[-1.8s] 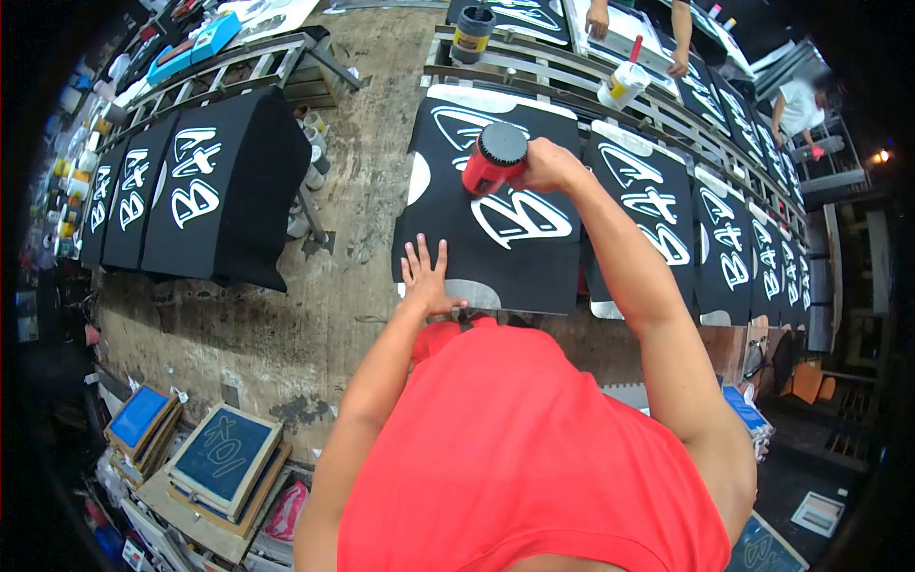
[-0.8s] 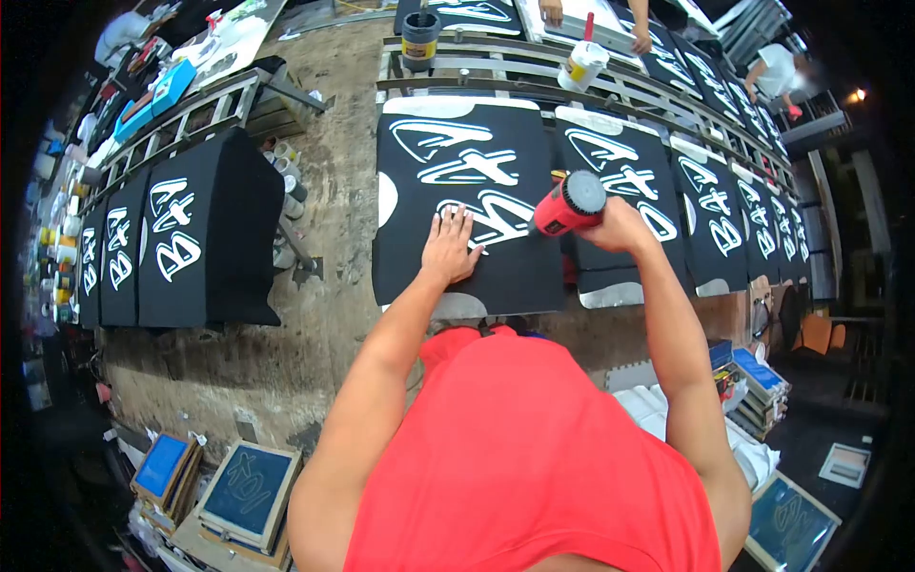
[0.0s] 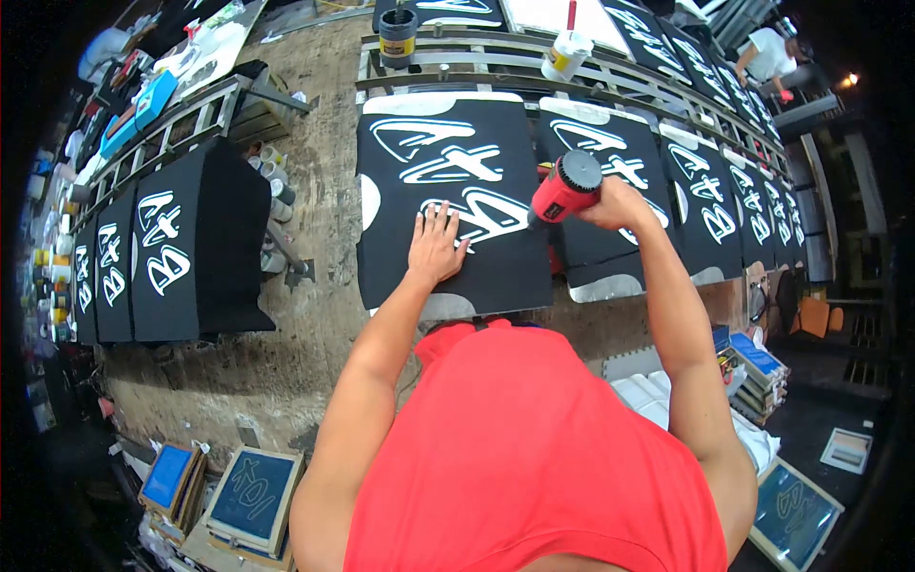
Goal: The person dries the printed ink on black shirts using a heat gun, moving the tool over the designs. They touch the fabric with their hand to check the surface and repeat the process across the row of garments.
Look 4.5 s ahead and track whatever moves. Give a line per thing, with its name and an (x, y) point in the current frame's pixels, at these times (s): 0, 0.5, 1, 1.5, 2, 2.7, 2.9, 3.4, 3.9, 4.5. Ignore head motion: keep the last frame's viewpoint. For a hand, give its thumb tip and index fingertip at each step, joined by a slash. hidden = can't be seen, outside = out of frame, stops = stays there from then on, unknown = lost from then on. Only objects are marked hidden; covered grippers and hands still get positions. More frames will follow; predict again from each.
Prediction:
red heat gun: (565, 189) (527, 193) (484, 201) (561, 196) (569, 182) (498, 150) (468, 162) (460, 194) (627, 282) (739, 370)
left hand: (466, 236)/(454, 206) (458, 230)/(449, 212) (433, 231)/(429, 213) (465, 270)/(465, 239) (469, 281)/(462, 244) (466, 272)/(455, 238) (464, 274)/(455, 243) (410, 256)/(407, 247) (476, 246)/(464, 214) (529, 261)/(518, 254)
right hand: (580, 208)/(585, 196) (543, 216)/(548, 200) (502, 224)/(506, 205) (572, 217)/(578, 203) (581, 203)/(588, 191) (510, 170)/(517, 156) (484, 178)/(492, 165) (476, 212)/(486, 194) (616, 305)/(626, 292) (729, 375)/(740, 371)

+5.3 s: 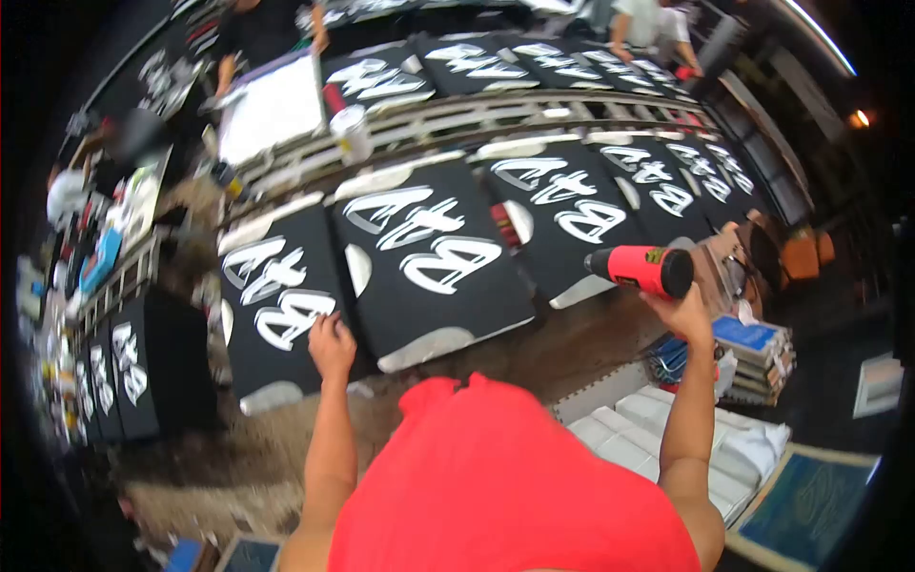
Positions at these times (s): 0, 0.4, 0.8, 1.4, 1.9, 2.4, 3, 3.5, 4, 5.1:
red heat gun: (645, 270) (481, 183) (454, 154) (430, 146) (397, 151) (356, 156) (338, 164) (394, 147) (430, 154) (348, 162)
left hand: (339, 322)/(335, 311) (342, 297)/(334, 278) (340, 272)/(318, 252) (332, 263)/(324, 257) (332, 261)/(327, 258) (332, 260)/(328, 259) (333, 257)/(329, 259) (333, 257)/(330, 259) (340, 262)/(324, 257) (332, 260)/(326, 257)
right hand: (645, 292)/(651, 275) (487, 203)/(486, 185) (464, 167)/(461, 151) (446, 154)/(444, 145) (411, 158)/(414, 148) (373, 159)/(377, 153) (356, 167)/(359, 158) (408, 153)/(415, 144) (447, 160)/(446, 151) (362, 166)/(370, 157)

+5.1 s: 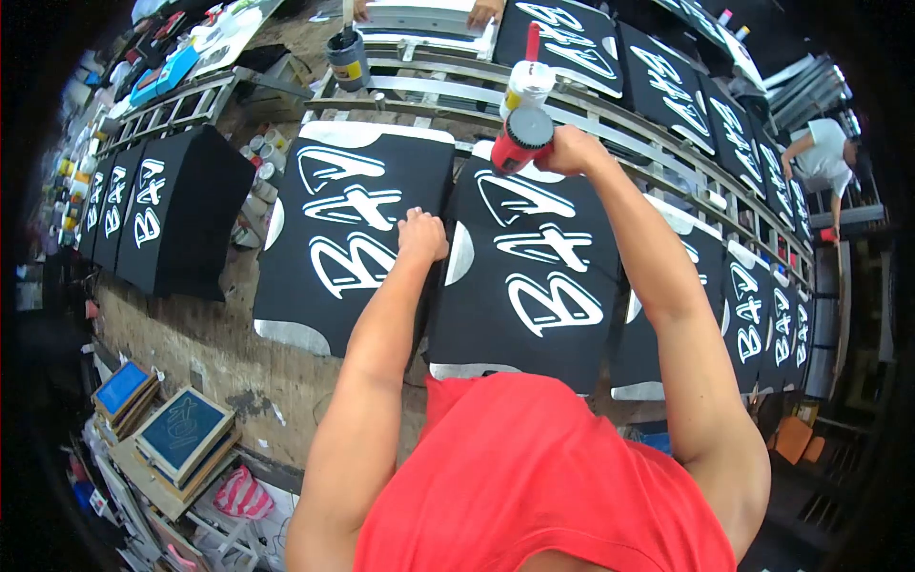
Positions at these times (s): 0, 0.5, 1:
red heat gun: (522, 140) (522, 154) (593, 173)
right hand: (538, 160)/(548, 150) (542, 176)/(545, 159) (607, 193)/(612, 178)

